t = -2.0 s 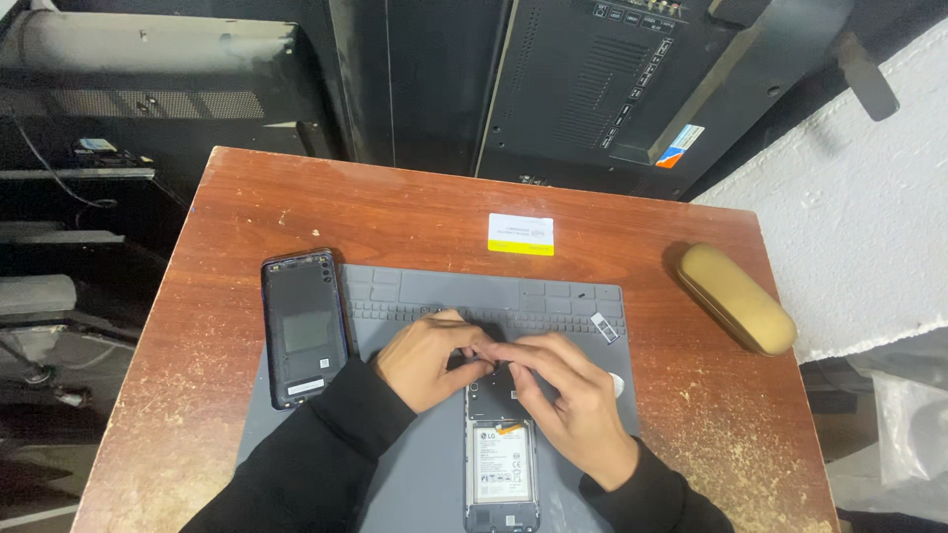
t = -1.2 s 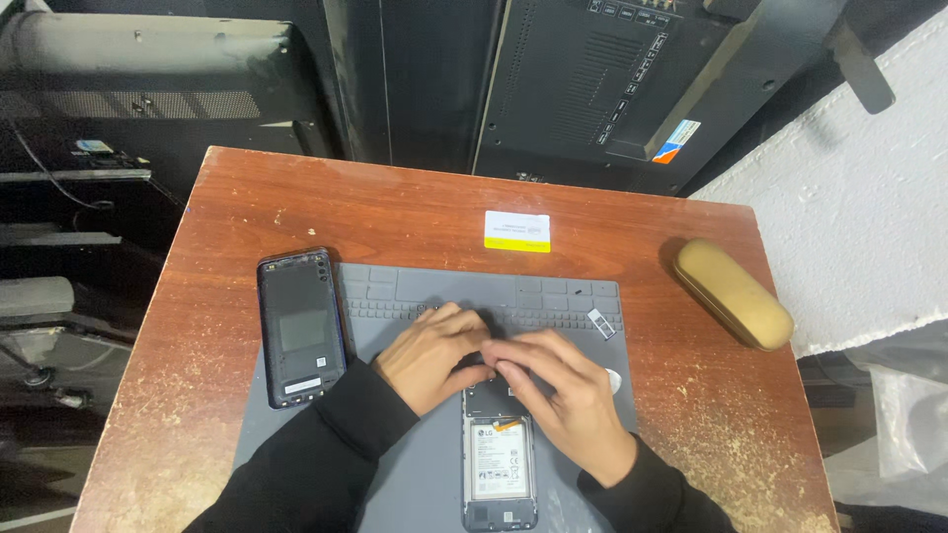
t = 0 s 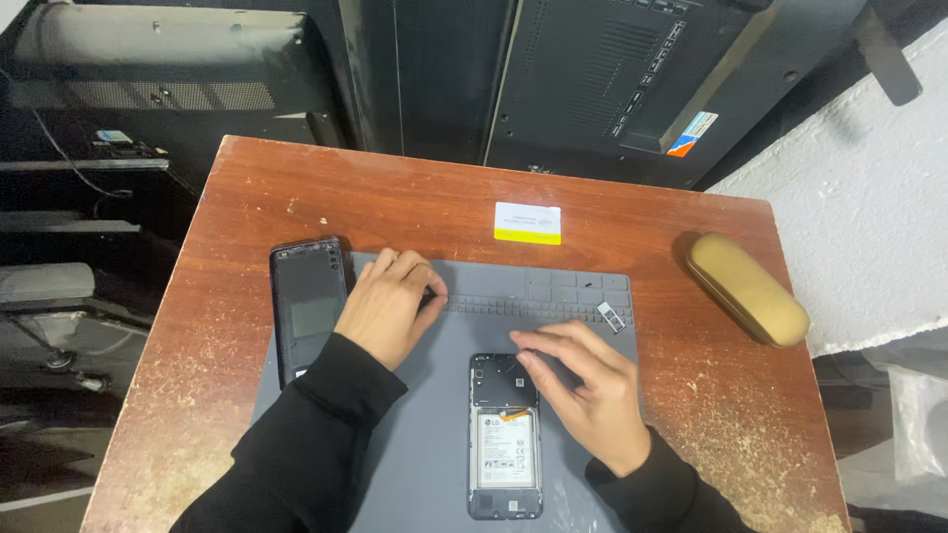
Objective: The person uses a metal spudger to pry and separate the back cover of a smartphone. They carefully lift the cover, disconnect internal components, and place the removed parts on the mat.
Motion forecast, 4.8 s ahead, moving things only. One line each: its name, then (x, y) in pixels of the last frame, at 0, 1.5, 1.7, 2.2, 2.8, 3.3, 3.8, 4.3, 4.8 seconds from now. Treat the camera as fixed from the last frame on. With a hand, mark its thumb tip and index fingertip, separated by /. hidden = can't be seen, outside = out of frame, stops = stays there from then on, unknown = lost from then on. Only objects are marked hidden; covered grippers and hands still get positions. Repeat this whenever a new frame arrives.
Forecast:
small dark screwdriver bit: (514, 349) (493, 357) (495, 358) (494, 366) (490, 361) hidden hidden hidden hidden
left hand: (438, 296)/(436, 298) (491, 357)/(491, 355) (492, 356)/(494, 356) (494, 377)/(494, 358) (496, 372)/(491, 362) (492, 368)/(490, 364) (495, 370)/(493, 363) (498, 372)/(488, 361) (499, 373)/(489, 356)
right hand: (523, 357)/(515, 341) (509, 372)/(499, 353) (512, 371)/(503, 360) (503, 378)/(496, 356) (517, 368)/(496, 354) (504, 376)/(496, 354) stops

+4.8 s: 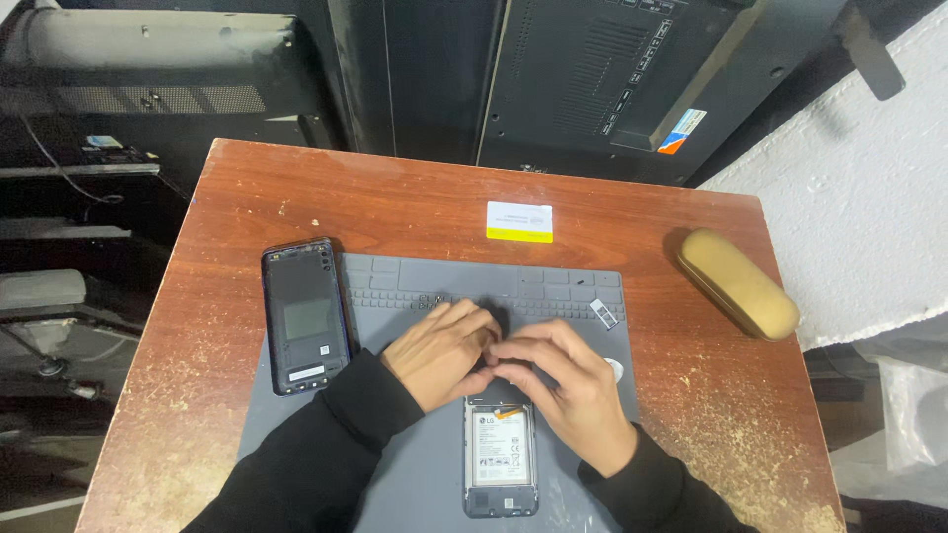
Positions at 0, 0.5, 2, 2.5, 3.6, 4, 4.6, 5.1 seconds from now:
small dark screwdriver bit: hidden (519, 348) hidden hidden (480, 351) (483, 349) hidden hidden
left hand: (494, 371)/(483, 355) (491, 364)/(481, 362) (485, 355)/(478, 352) (484, 355)/(479, 351) (485, 355)/(473, 350) (484, 355)/(471, 349) (487, 354)/(474, 348) (482, 355)/(469, 342)
right hand: (501, 368)/(494, 351) (532, 347)/(522, 342) (484, 353)/(480, 340) (486, 360)/(476, 340) (489, 349)/(475, 338) (492, 346)/(475, 336) (488, 348)/(484, 339) (493, 346)/(479, 326)

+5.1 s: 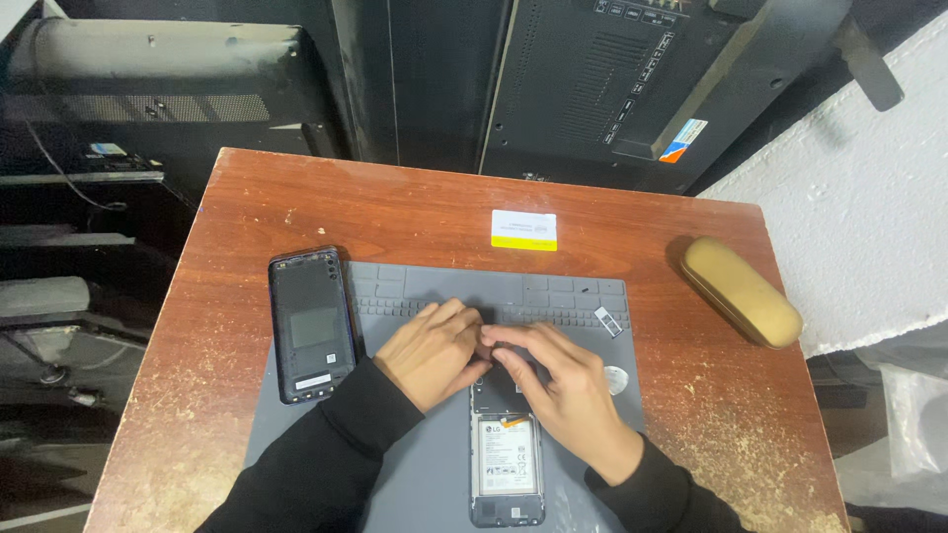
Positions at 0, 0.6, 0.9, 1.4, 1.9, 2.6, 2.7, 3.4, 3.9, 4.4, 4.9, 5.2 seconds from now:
small dark screwdriver bit: hidden hidden hidden (518, 335) (495, 351) (495, 352) (496, 352) (495, 350) (491, 354) (515, 339) (503, 351) (499, 353)
left hand: (487, 362)/(474, 350) (485, 359)/(477, 354) (486, 356)/(475, 353) (471, 335)/(460, 335) (484, 366)/(478, 360) (484, 365)/(478, 360) (484, 365)/(478, 360) (485, 361)/(480, 359) (481, 364)/(471, 357) (474, 356)/(471, 352) (482, 362)/(480, 363) (480, 360)/(478, 362)
right hand: (500, 354)/(486, 335) (503, 352)/(493, 341) (502, 353)/(492, 342) (531, 334)/(522, 328) (509, 353)/(500, 341) (506, 357)/(497, 339) (506, 356)/(495, 339) (505, 354)/(491, 336) (495, 358)/(489, 341) (519, 341)/(516, 332) (509, 353)/(502, 341) (507, 357)/(500, 342)

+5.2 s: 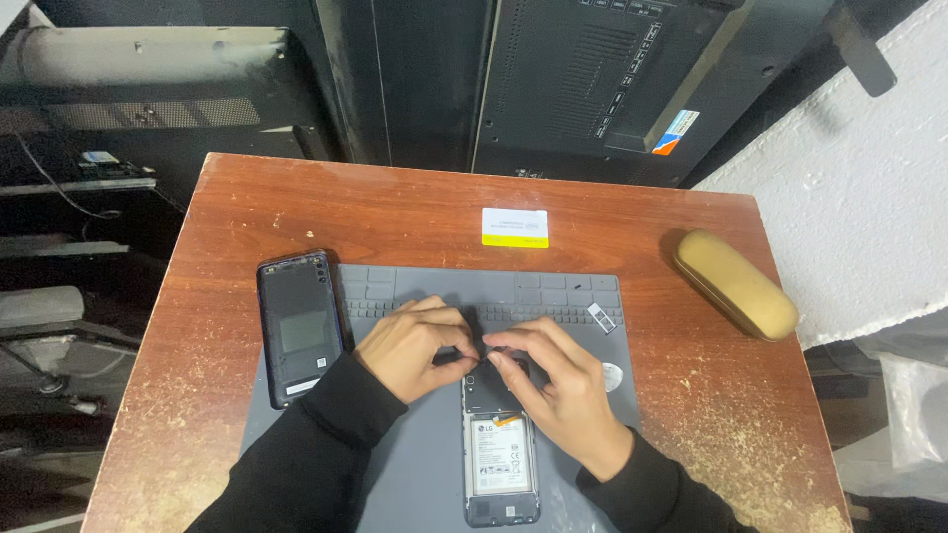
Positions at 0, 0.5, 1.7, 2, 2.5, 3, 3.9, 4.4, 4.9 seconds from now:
small dark screwdriver bit: (487, 352) (486, 354) (485, 352) (488, 350) (492, 347) (507, 339) (515, 345) (483, 350) (484, 353)
left hand: (472, 360)/(470, 362) (473, 360)/(471, 363) (473, 359)/(473, 359) (474, 363)/(463, 356) (473, 361)/(470, 353) (434, 318)/(427, 320) (426, 306)/(421, 309) (417, 298)/(415, 299) (416, 302)/(412, 307)
right hand: (496, 356)/(488, 342) (495, 357)/(486, 342) (497, 354)/(477, 340) (490, 355)/(478, 342) (503, 346)/(494, 336) (520, 334)/(515, 327) (520, 345)/(519, 332) (491, 347)/(488, 341) (493, 349)/(487, 345)

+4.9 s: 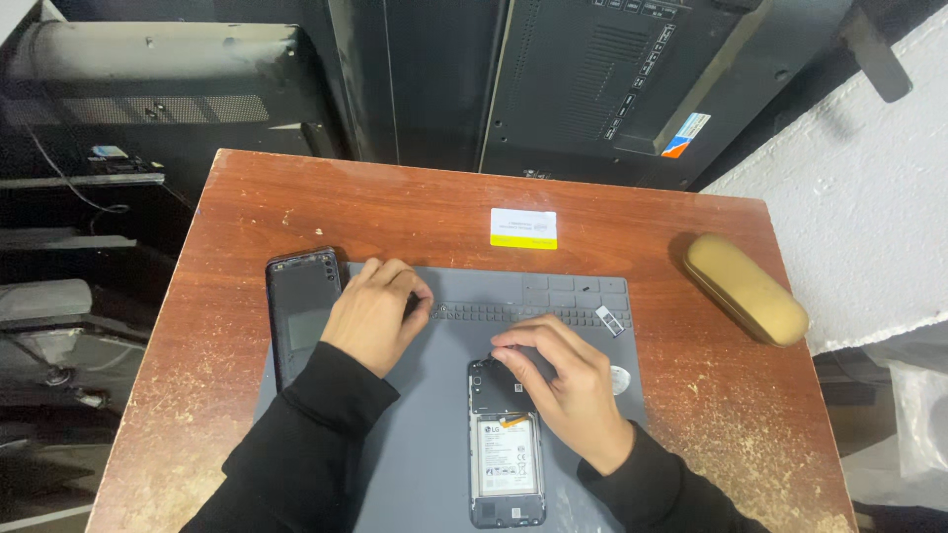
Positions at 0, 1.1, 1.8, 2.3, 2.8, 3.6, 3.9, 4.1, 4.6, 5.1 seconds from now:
left hand: (422, 301)/(419, 307) (471, 375)/(471, 363) (471, 374)/(472, 363) (471, 374)/(471, 362) (472, 374)/(472, 363) (471, 373)/(466, 360) (470, 376)/(470, 362) (469, 373)/(470, 363) (470, 374)/(469, 361) (473, 367)/(462, 360)
right hand: (501, 351)/(496, 347) (490, 357)/(485, 350) (491, 356)/(486, 347) (491, 356)/(486, 349) (491, 357)/(484, 347) (480, 357)/(458, 339) (487, 353)/(468, 329) (480, 359)/(471, 341) stops

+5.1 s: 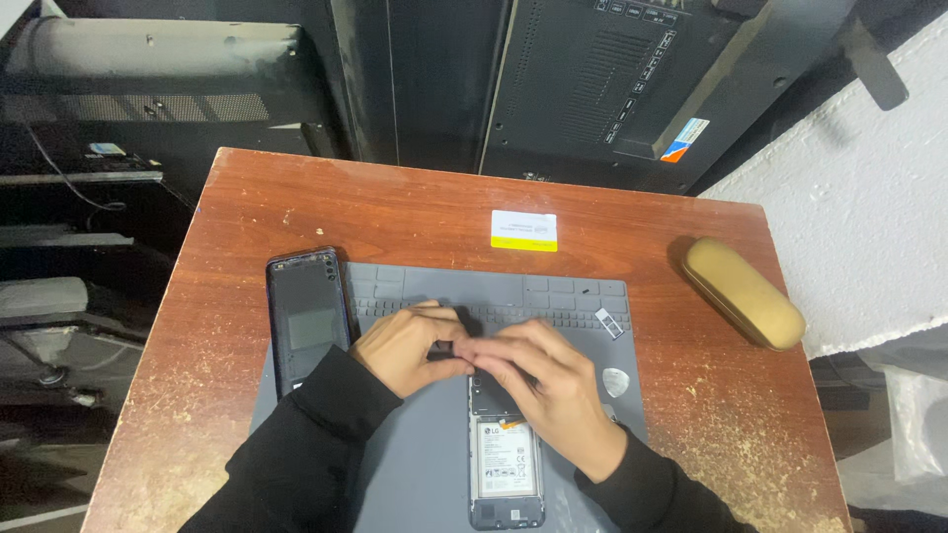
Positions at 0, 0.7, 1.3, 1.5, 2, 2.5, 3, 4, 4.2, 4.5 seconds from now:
small dark screwdriver bit: hidden hidden hidden (480, 354) (482, 351) (486, 354) (500, 344) stops
right hand: (483, 358)/(469, 345) (484, 359)/(472, 345) (484, 359)/(470, 344) (489, 353)/(475, 335) (491, 354)/(471, 337) (495, 355)/(481, 345) (510, 343)/(498, 334) stops

